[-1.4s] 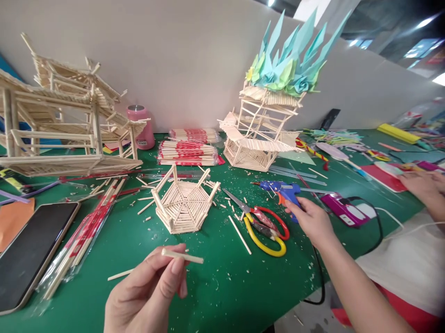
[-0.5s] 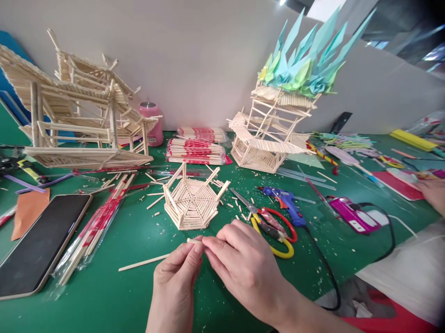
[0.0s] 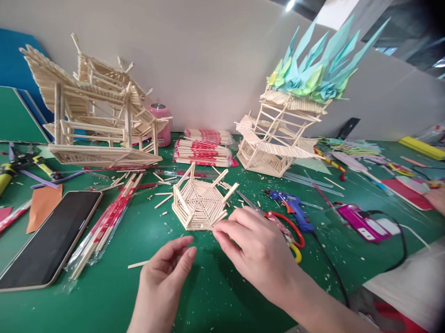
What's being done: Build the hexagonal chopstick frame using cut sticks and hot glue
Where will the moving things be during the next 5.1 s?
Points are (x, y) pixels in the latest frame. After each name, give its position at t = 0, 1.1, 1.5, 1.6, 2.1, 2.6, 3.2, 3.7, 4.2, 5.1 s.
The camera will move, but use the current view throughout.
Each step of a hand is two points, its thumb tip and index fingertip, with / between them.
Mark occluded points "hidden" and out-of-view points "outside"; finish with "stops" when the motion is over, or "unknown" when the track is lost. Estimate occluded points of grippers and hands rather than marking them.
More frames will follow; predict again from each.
short cut wooden stick: (208, 228) (204, 219) (213, 199) (212, 191) (208, 189) (207, 189) (208, 188) (207, 189) stops
left hand: (199, 247)/(194, 239) (194, 219)/(196, 225) (197, 204)/(200, 205) (200, 199)/(201, 201) (200, 195)/(201, 196) (200, 196)/(201, 197) (200, 194)/(201, 196) (200, 195)/(201, 196) (199, 195)/(201, 196) (197, 202)/(198, 200)
right hand: (220, 226)/(218, 237) (216, 217)/(219, 232) (225, 198)/(225, 210) (225, 192)/(224, 203) (219, 185)/(223, 197) (216, 185)/(221, 196) (219, 183)/(226, 197) (219, 186)/(224, 200) (215, 185)/(222, 198) (216, 188)/(216, 198)

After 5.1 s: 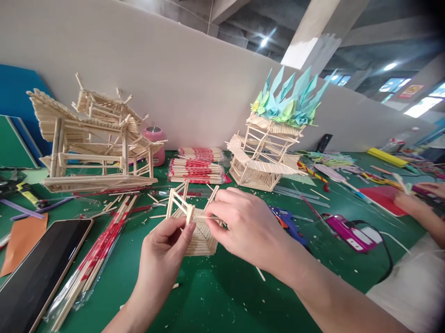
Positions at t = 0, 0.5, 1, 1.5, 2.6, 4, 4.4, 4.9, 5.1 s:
short cut wooden stick: (204, 217) hidden hidden hidden (210, 250) (210, 252) (210, 255) (217, 232) (223, 214)
left hand: (195, 228)/(195, 225) (189, 251)/(189, 251) (178, 266)/(169, 256) (188, 251)/(189, 256) (194, 247)/(197, 258) (194, 246)/(201, 256) (165, 264)/(159, 245) (183, 249)/(184, 252) (192, 230)/(191, 232)
right hand: (212, 212)/(213, 223) (207, 235)/(213, 250) (202, 247)/(207, 262) (201, 252)/(203, 258) (211, 255)/(206, 252) (211, 256)/(206, 253) (211, 267)/(207, 251) (213, 249)/(211, 255) (220, 235)/(218, 241)

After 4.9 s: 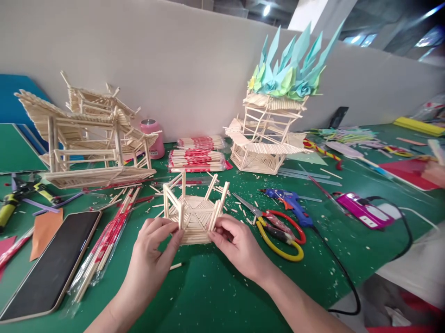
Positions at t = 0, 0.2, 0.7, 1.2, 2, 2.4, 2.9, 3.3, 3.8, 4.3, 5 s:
short cut wooden stick: (213, 216) (217, 197) (219, 187) (219, 190) (219, 188) (220, 189) (220, 190) (216, 199) stops
hexagonal chopstick frame: (195, 217) (197, 214) (200, 210) (201, 209) (201, 209) (202, 209) (201, 211) (196, 216) (201, 216) stops
left hand: (180, 232)/(182, 235) (186, 213)/(186, 216) (195, 197)/(195, 206) (195, 196)/(196, 205) (196, 198)/(195, 203) (197, 199)/(194, 203) (195, 200)/(192, 206) (188, 209)/(185, 217) (192, 205)/(200, 194) (188, 204)/(199, 192) (189, 201)/(199, 193)
right hand: (210, 231)/(208, 236) (214, 217)/(213, 223) (216, 206)/(215, 214) (220, 185)/(215, 186) (213, 186)/(212, 187) (215, 187)/(214, 187) (213, 190)/(208, 199) (212, 199)/(199, 207) (210, 200)/(209, 218) stops

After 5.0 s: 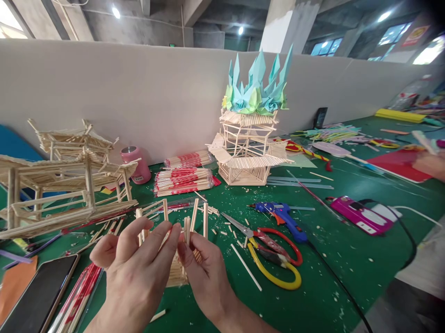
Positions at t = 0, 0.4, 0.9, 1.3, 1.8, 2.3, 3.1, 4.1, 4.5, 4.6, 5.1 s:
short cut wooden stick: (187, 237) (192, 243) (200, 262) (199, 267) (199, 267) (199, 267) (188, 281) hidden hidden hidden hidden
longer wooden chopstick piece: (156, 317) (156, 317) (156, 317) outside outside (174, 316) (150, 323) (153, 312) (154, 292) (156, 283) (161, 280)
left hand: (160, 241)/(173, 229) (151, 272)/(141, 252) (164, 295)/(167, 291) outside outside (172, 319)/(183, 316) (150, 316)/(158, 317) (133, 326)/(141, 309) (119, 304)/(132, 299) (122, 296)/(133, 293) (133, 287)/(143, 283)
right hand: (179, 241)/(183, 261) (186, 245)/(180, 257) (196, 266)/(189, 258) (224, 303)/(215, 284) outside/(202, 332) (213, 283)/(206, 282) (190, 287)/(185, 278) (186, 297)/(173, 303) (188, 288)/(190, 265) (185, 287)/(187, 267) (185, 284)/(185, 268)

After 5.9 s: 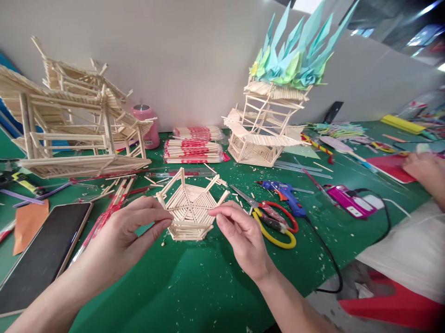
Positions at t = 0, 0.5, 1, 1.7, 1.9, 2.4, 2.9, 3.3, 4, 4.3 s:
left hand: (168, 225)/(175, 226) (167, 227)/(176, 226) (168, 228)/(176, 226) (168, 226)/(175, 227) (168, 226)/(177, 227) (168, 227)/(175, 229) (167, 231)/(174, 232) (168, 232)/(175, 233) (172, 235)/(179, 229) (175, 234)/(178, 230)
right hand: (219, 217)/(208, 216) (210, 229)/(206, 218) (207, 233)/(203, 222) (206, 231)/(202, 222) (206, 230)/(202, 223) stops

